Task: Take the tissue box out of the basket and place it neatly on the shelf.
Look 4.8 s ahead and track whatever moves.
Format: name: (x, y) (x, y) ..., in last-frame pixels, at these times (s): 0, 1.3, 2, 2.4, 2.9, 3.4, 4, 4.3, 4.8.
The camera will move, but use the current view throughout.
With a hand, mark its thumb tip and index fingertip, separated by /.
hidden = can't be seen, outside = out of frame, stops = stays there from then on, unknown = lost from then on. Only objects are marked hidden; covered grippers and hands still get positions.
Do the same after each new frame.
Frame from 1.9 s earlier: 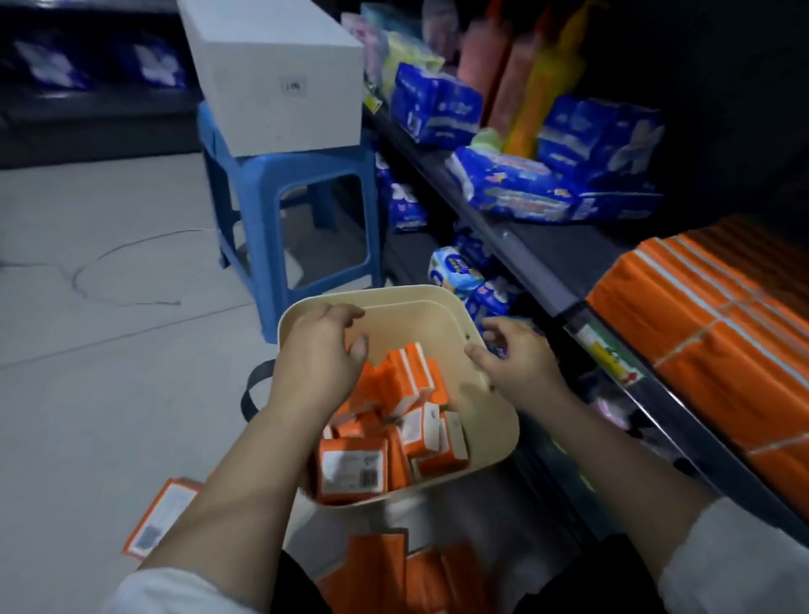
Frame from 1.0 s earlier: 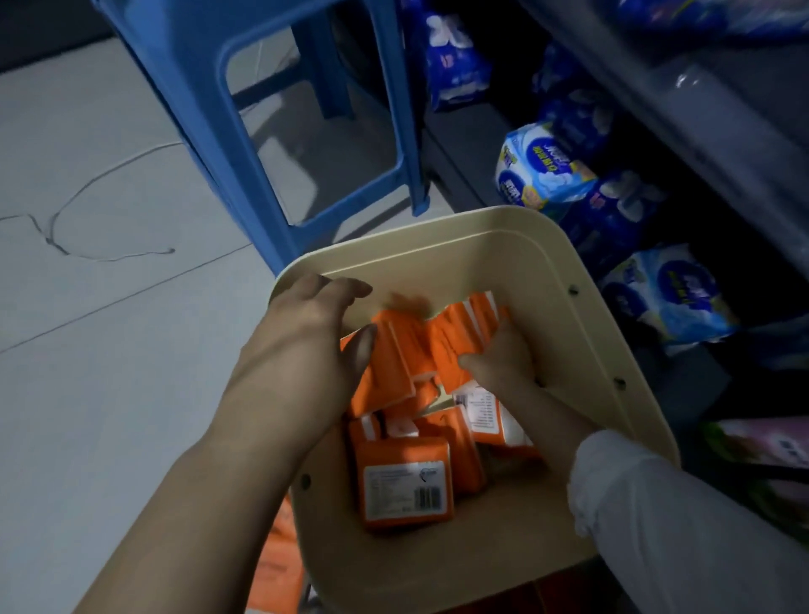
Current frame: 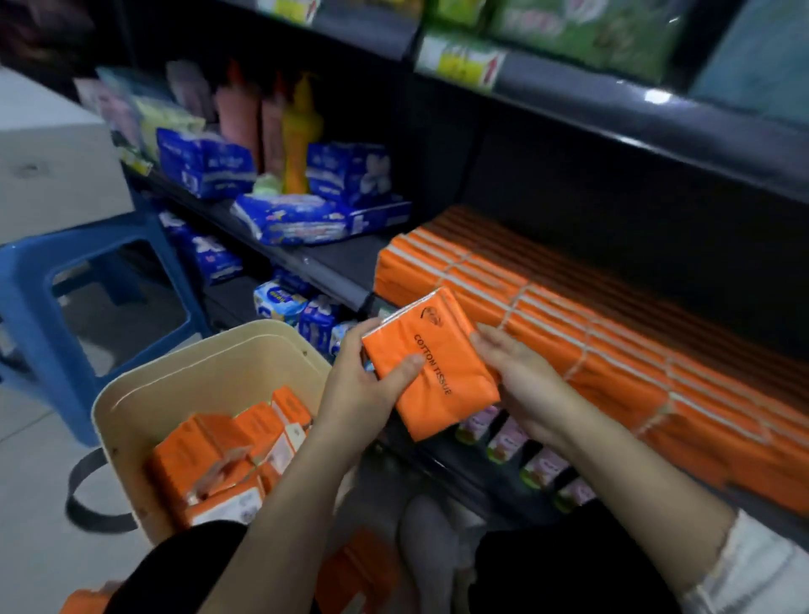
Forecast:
orange tissue pack: hidden outside (790, 489) outside stops
orange tissue pack: (430, 363) (701, 450) (770, 461) outside outside outside outside outside outside
left hand: (421, 361)/(393, 323) (715, 452)/(672, 407) (772, 457)/(740, 419) outside/(807, 430) outside outside/(798, 427) (808, 445)/(779, 430) outside/(785, 435) (641, 416)/(609, 409)
right hand: (464, 329)/(452, 328) outside outside outside outside outside outside outside outside

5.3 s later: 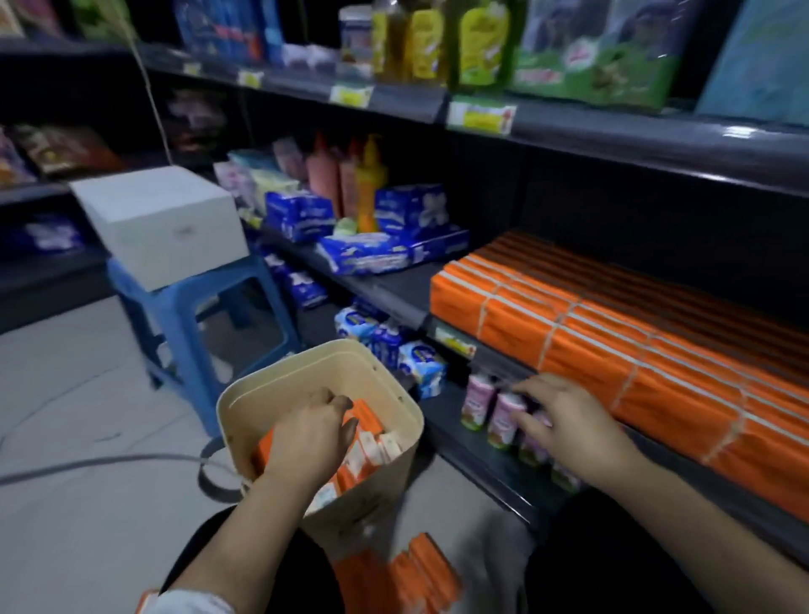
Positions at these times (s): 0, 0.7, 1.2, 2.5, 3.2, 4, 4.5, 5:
orange tissue pack: hidden (310, 499) (310, 499) (319, 422) (413, 351) outside outside outside
orange tissue pack: hidden (354, 441) (358, 457) (278, 372) (403, 401) (672, 373) outside outside
left hand: (358, 411)/(354, 394) (294, 392)/(289, 385) (293, 398)/(287, 392) (282, 365)/(258, 361) (395, 338)/(410, 345) (705, 461)/(657, 355) outside outside
right hand: (512, 415)/(507, 397) (359, 415)/(364, 401) (351, 444)/(362, 436) (334, 433)/(339, 418) (461, 380)/(457, 364) (731, 468)/(733, 420) outside outside

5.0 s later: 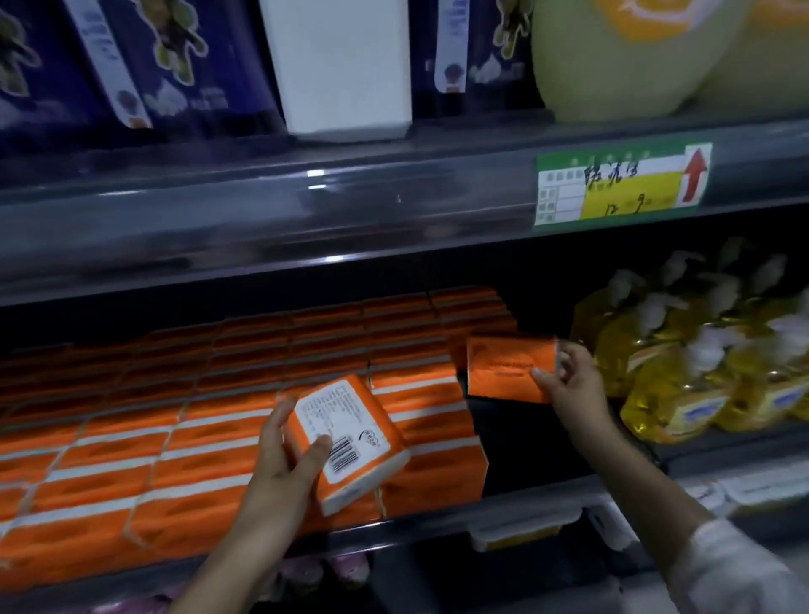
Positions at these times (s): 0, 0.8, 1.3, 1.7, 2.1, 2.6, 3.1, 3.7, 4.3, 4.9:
orange tissue pack: (512, 368) (481, 369) (478, 415) (478, 415) (478, 415) (478, 415) hidden hidden hidden hidden
orange tissue pack: (345, 441) (355, 424) (404, 416) (412, 395) (424, 430) (542, 380) (499, 376) (494, 384) stops
left hand: (331, 432)/(299, 389) (337, 429)/(267, 371) (392, 458)/(420, 417) (365, 465)/(346, 413) (386, 461)/(383, 393) (396, 484)/(390, 418) (371, 511)/(382, 457) (340, 546)/(344, 486) outside outside
right hand: (532, 374)/(546, 347) (501, 347)/(510, 335) (442, 386)/(419, 403) (451, 408)/(436, 387) (454, 433)/(491, 325) (573, 379)/(581, 348) (512, 379)/(522, 359) (537, 405)/(550, 377) outside/(109, 609) outside

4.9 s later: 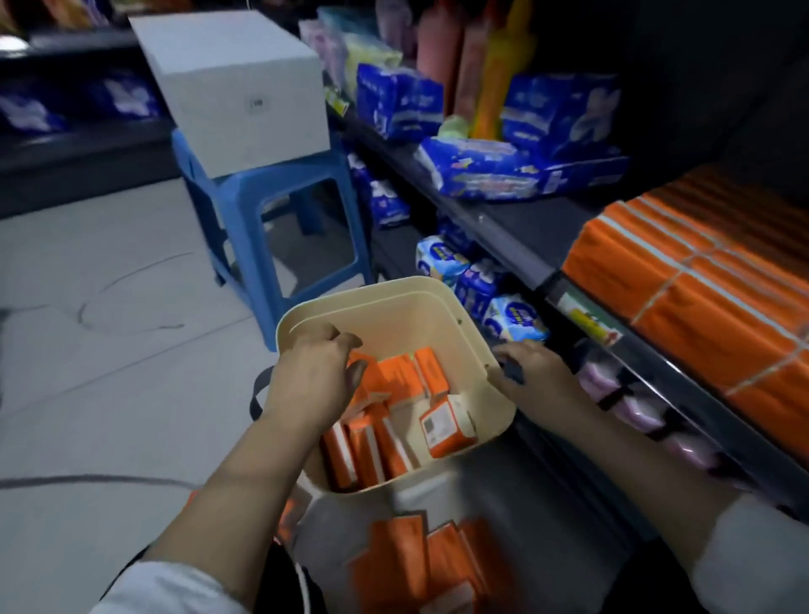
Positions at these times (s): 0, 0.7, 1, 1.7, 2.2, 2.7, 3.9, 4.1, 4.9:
orange tissue pack: (447, 425) (442, 425) (443, 426) (346, 360) (286, 341) (316, 287) hidden hidden hidden
orange tissue pack: (365, 380) (365, 380) (365, 380) (349, 385) (340, 387) (384, 340) hidden hidden hidden
left hand: (369, 353)/(363, 329) (333, 334)/(326, 324) (334, 332)/(327, 321) (351, 345)/(331, 304) (288, 321)/(263, 290) (313, 287)/(298, 246) outside unknown
right hand: (491, 379)/(493, 357) (434, 407)/(435, 402) (439, 400)/(442, 402) (374, 352)/(375, 333) (349, 400)/(369, 381) (408, 358)/(404, 344) unknown

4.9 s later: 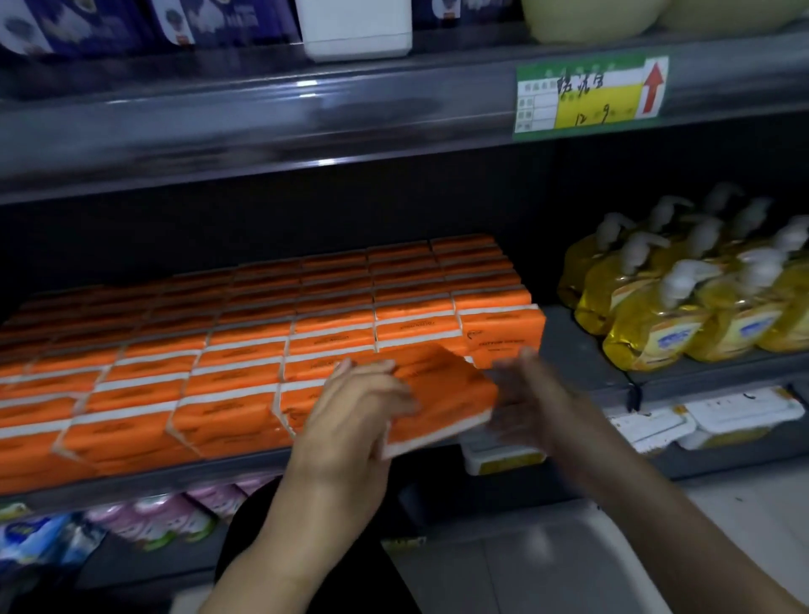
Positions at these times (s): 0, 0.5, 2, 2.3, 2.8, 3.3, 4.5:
orange tissue pack: (434, 396) (446, 429) (501, 354) (502, 355) (508, 360) (508, 360) hidden
left hand: (371, 425)/(416, 400) (421, 474)/(381, 373) (377, 428)/(391, 379) (387, 408)/(397, 357) (377, 413)/(390, 362) (184, 491)/(174, 444) outside
right hand: (514, 350)/(484, 369) (481, 402)/(482, 360) (526, 364)/(504, 326) (538, 369)/(516, 327) (538, 367)/(510, 326) (415, 414)/(388, 358) outside

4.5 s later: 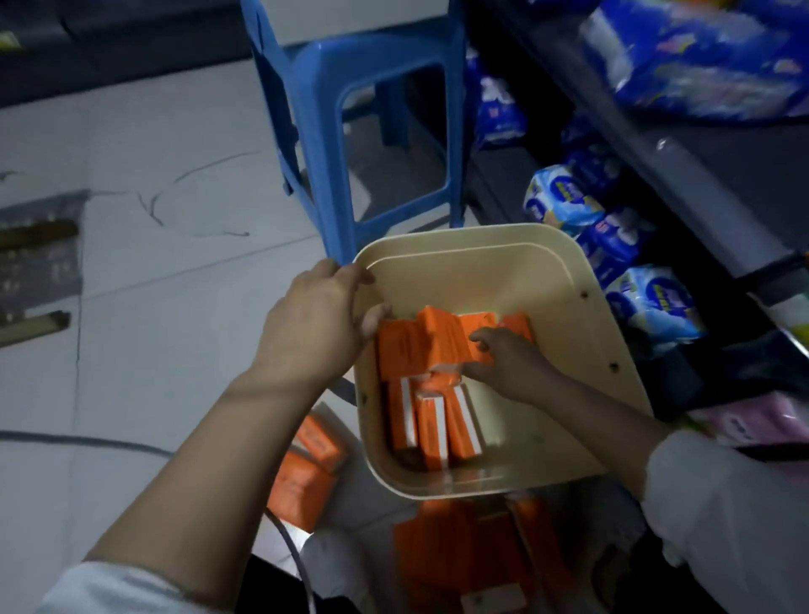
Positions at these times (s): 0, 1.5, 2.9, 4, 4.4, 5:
orange tissue pack: (432, 430) (390, 313) (536, 343) hidden hidden hidden
orange tissue pack: (463, 422) (492, 412) (737, 529) hidden hidden hidden
left hand: (388, 299)/(369, 273) (408, 296)/(377, 266) (552, 327)/(557, 261) unknown
right hand: (456, 368)/(470, 337) (466, 378)/(484, 379) (723, 476)/(677, 431) unknown

